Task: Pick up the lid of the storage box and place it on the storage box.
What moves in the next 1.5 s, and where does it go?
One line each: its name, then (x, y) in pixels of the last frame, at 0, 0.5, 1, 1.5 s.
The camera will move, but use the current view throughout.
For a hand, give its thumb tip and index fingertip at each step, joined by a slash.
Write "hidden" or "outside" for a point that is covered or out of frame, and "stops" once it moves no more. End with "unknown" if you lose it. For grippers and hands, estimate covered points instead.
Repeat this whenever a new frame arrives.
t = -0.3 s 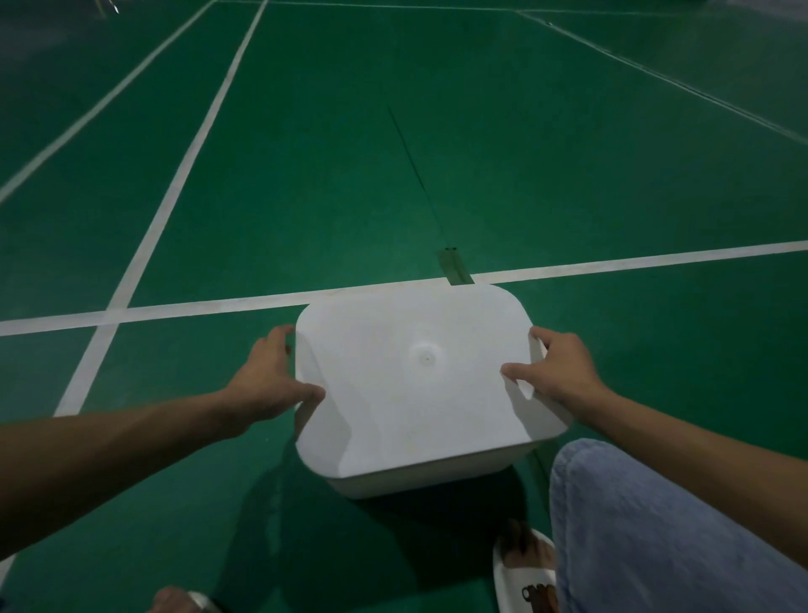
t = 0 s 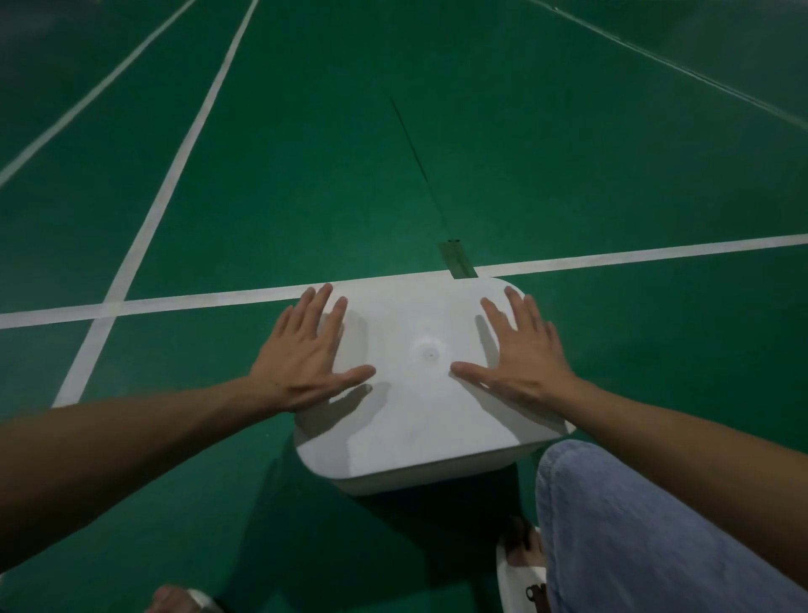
left hand: (374, 365)/(341, 291) (373, 360)/(337, 300) (398, 407)/(362, 338) (390, 396)/(360, 334)
right hand: (451, 363)/(486, 294) (447, 365)/(474, 304) (453, 390)/(478, 321) (453, 383)/(474, 319)

